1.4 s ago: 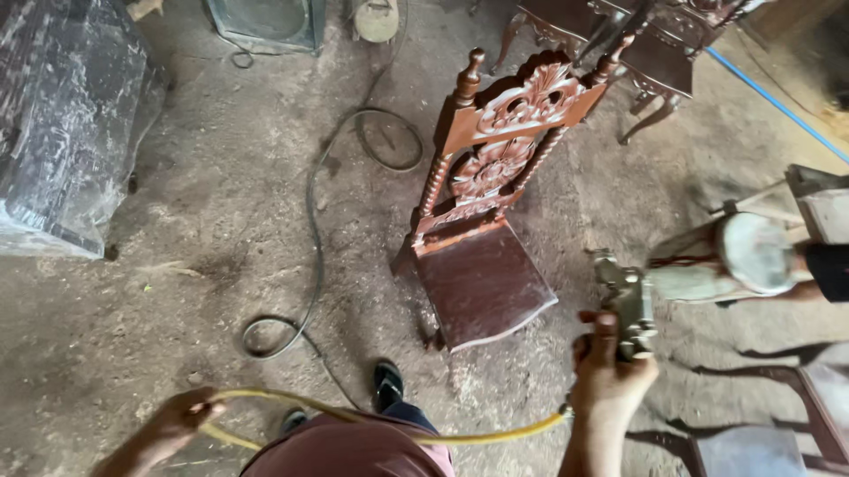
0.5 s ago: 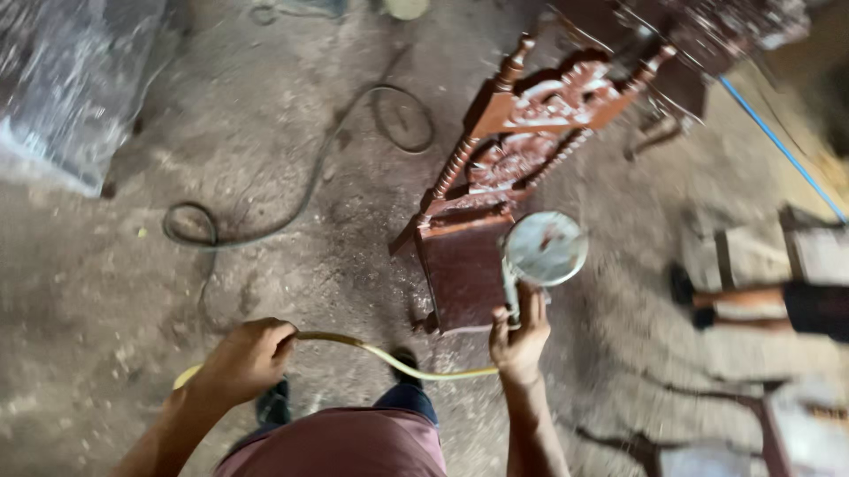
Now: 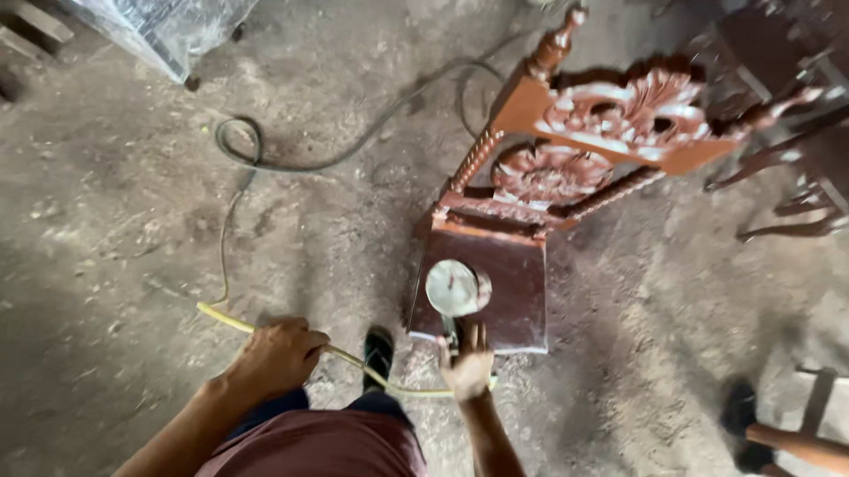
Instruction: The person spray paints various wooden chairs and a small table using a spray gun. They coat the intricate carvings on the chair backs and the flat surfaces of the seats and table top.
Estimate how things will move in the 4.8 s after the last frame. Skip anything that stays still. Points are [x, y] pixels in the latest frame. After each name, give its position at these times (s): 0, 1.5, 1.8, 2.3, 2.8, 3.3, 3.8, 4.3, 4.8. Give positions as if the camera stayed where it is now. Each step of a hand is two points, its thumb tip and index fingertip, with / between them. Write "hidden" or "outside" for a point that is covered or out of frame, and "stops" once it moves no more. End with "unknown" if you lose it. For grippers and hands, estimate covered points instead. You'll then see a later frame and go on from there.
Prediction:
metal spray gun with paint cup: [452, 299] [484, 269] [480, 263] [482, 264] [497, 273] [506, 281] [542, 292] [523, 291] [572, 305]
yellow and dark air hose: [239, 323] [246, 333] [257, 336] [265, 333] [269, 331] [275, 328] [291, 321] stops
left hand: [318, 350]/[326, 343] [346, 345]/[348, 337] [358, 360]/[346, 353] [363, 353]/[352, 352] [369, 351]/[361, 346] [372, 352]/[358, 352] [383, 345]/[367, 347] stops
right hand: [440, 335]/[456, 318] [466, 298]/[458, 303] [463, 292]/[462, 299] [464, 295]/[462, 300] [475, 304]/[471, 308] [483, 315]/[479, 312] [514, 318]/[511, 319] [499, 321]/[498, 318] [542, 327]/[537, 326]

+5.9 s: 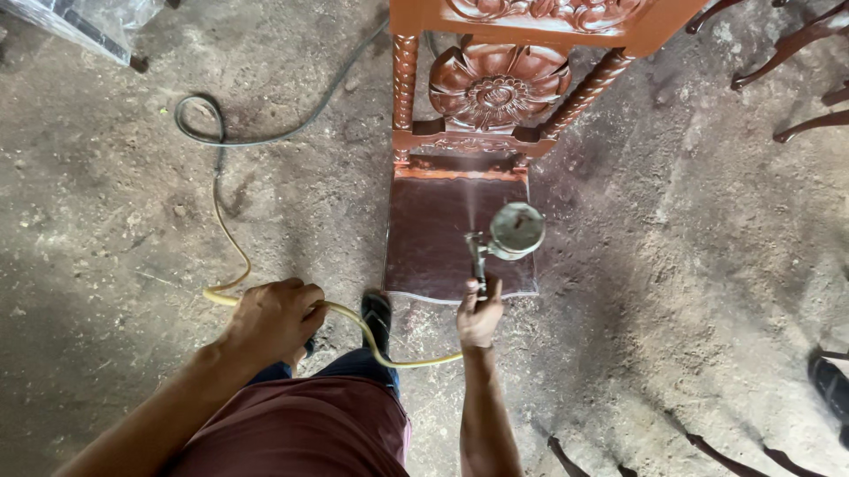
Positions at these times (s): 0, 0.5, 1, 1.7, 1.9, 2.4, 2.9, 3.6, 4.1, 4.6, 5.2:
metal spray gun with paint cup: [503, 241] [495, 233] [524, 237] [464, 231] [481, 226] [473, 229] [480, 226] [526, 225] [536, 235] [552, 235] [564, 225]
yellow and dark air hose: [218, 298] [215, 296] [217, 295] [215, 296] [215, 296] [214, 296] [208, 298] [249, 327] [295, 336] [308, 329] [316, 334]
left hand: [328, 308]/[314, 308] [324, 310]/[312, 309] [325, 306]/[315, 307] [325, 307]/[313, 309] [324, 309]/[313, 309] [323, 308]/[313, 309] [317, 311]/[309, 308] [343, 335]/[340, 329] [386, 342]/[382, 332] [403, 329]/[399, 330] [409, 337]/[403, 333]
right hand: [472, 283]/[477, 275] [468, 278]/[474, 272] [488, 276]/[492, 270] [446, 284]/[450, 270] [458, 279]/[463, 266] [447, 277]/[455, 267] [450, 267]/[462, 259] [499, 266]/[507, 256] [512, 279]/[520, 268] [531, 281]/[536, 270] [540, 267]/[543, 265]

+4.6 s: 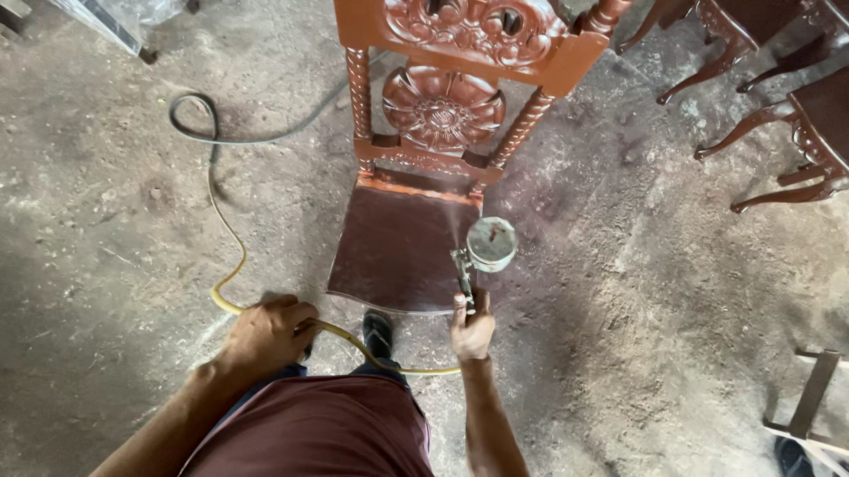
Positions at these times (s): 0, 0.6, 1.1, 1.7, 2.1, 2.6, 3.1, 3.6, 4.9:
metal spray gun with paint cup: [483, 254] [499, 249] [504, 247] [459, 237] [475, 237] [449, 222] [434, 227] [396, 217] [498, 236]
yellow and dark air hose: [223, 303] [227, 307] [223, 309] [205, 315] [203, 316] [172, 296] [139, 248] [153, 248] [194, 252]
left hand: [319, 320]/[317, 322] [321, 327]/[317, 323] [318, 321]/[311, 324] [306, 323]/[301, 314] [304, 323]/[298, 314] [270, 301]/[265, 293] [227, 261]/[221, 256] [246, 262]/[244, 256] [286, 270]/[280, 265]
right hand: [458, 295]/[467, 288] [472, 285]/[479, 287] [477, 295]/[484, 281] [440, 287]/[450, 269] [450, 285]/[459, 273] [417, 274]/[432, 259] [377, 263]/[401, 251] [360, 261]/[382, 252] [445, 279]/[455, 273]

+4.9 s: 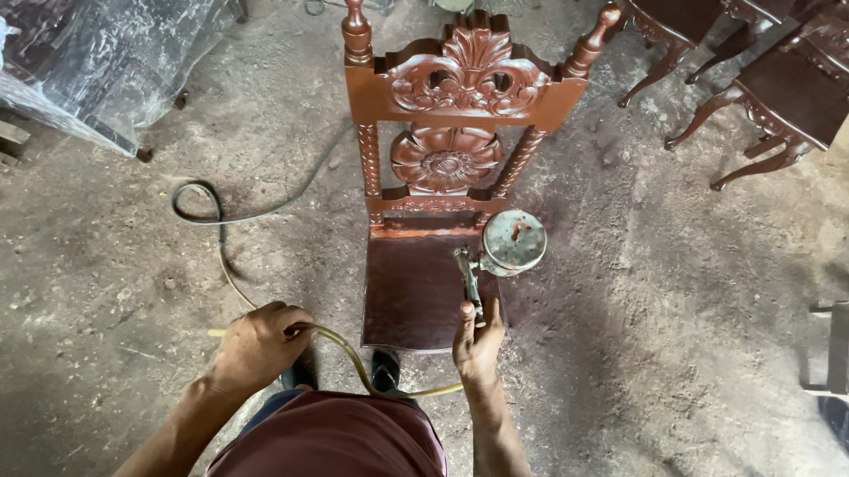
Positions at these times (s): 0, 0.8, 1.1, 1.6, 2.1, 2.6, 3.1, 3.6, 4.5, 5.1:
metal spray gun with paint cup: [501, 253] [518, 254] [506, 256] [501, 265] [502, 266] [527, 259] [490, 266] [497, 265] [472, 272] [457, 272]
left hand: [310, 331]/[303, 328] [318, 328]/[314, 327] [324, 331]/[321, 327] [325, 332]/[320, 328] [328, 334]/[324, 333] [328, 334]/[321, 331] [329, 332]/[322, 334] [326, 334]/[318, 330] [322, 338]/[313, 338] [331, 341]/[326, 338]
right hand: [464, 304]/[469, 298] [479, 302]/[486, 290] [476, 309]/[476, 297] [468, 316]/[472, 305] [469, 314]/[472, 303] [487, 299]/[491, 295] [466, 318]/[467, 307] [467, 311]/[472, 305] [449, 320]/[458, 308] [445, 322]/[449, 307]

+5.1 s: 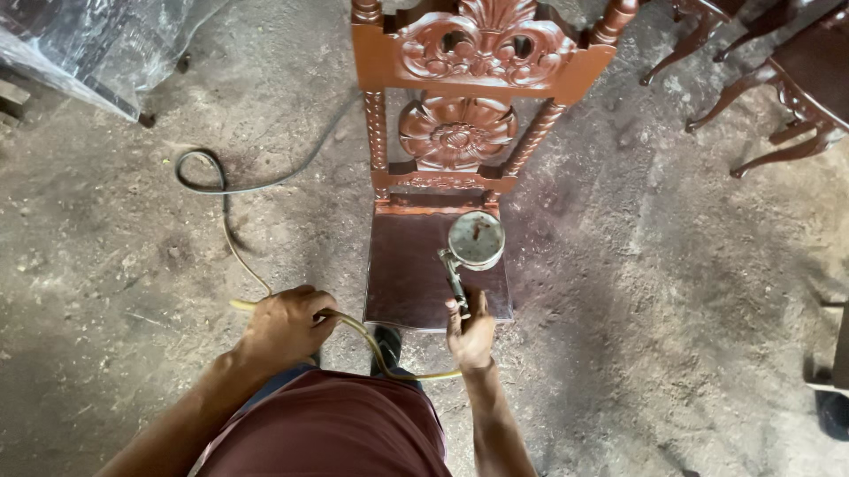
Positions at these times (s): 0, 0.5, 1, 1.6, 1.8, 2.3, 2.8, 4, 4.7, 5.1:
metal spray gun with paint cup: [468, 250] [489, 254] [491, 253] [475, 256] [481, 259] [472, 258] [506, 252] [517, 236] [426, 186] [404, 216]
yellow and dark air hose: [241, 305] [239, 306] [242, 312] [235, 302] [231, 304] [232, 301] [231, 306] [229, 301] [151, 307] [114, 240]
left hand: [337, 315]/[333, 312] [333, 317]/[326, 316] [334, 323]/[330, 319] [331, 311]/[323, 310] [330, 310]/[321, 308] [329, 308]/[322, 306] [327, 310]/[319, 306] [327, 301]/[322, 298] [253, 293]/[251, 283] [199, 266]/[193, 257]
right hand: [454, 302]/[458, 286] [463, 297]/[473, 285] [466, 297]/[471, 292] [450, 306]/[457, 292] [452, 306]/[462, 287] [445, 309]/[456, 286] [465, 302]/[469, 289] [476, 295]/[481, 268] [382, 259]/[409, 235] [344, 276]/[381, 254]

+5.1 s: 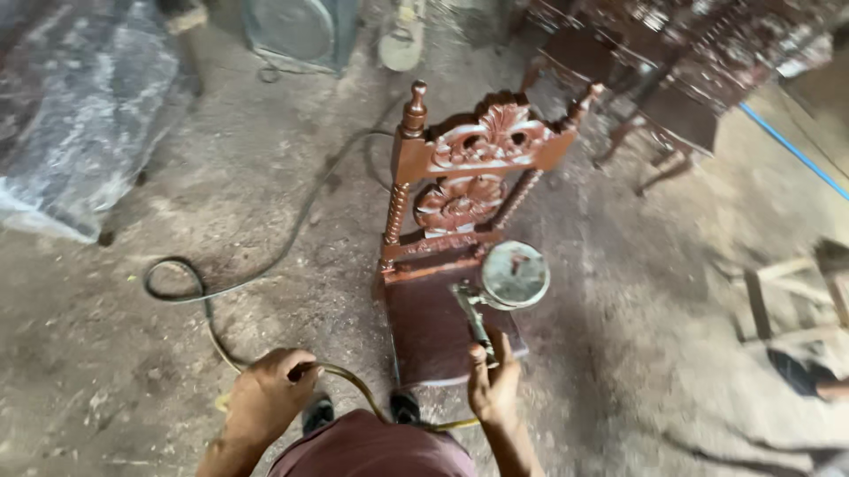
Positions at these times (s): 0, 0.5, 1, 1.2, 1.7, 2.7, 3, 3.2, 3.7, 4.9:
metal spray gun with paint cup: [503, 286] [589, 257] [581, 227] [601, 232] [570, 205] [661, 176] [635, 272] [646, 291] [686, 184] [667, 380]
yellow and dark air hose: [236, 366] [332, 338] [358, 320] [361, 322] [364, 321] [375, 331] [358, 346] [358, 356] [394, 398] outside
left hand: [317, 372]/[310, 365] [315, 338]/[313, 328] [331, 318]/[335, 310] [344, 317]/[337, 312] [349, 316]/[346, 304] [357, 329]/[355, 318] [344, 340]/[343, 332] [344, 350]/[341, 338] [380, 400]/[371, 388] outside
right hand: [473, 345]/[480, 322] [535, 307]/[520, 303] [541, 284]/[529, 281] [558, 274]/[545, 284] [517, 266]/[519, 274] [657, 202]/[609, 232] [608, 295]/[575, 309] [610, 324]/[570, 328] [656, 216]/[622, 239] [636, 425]/[604, 423]

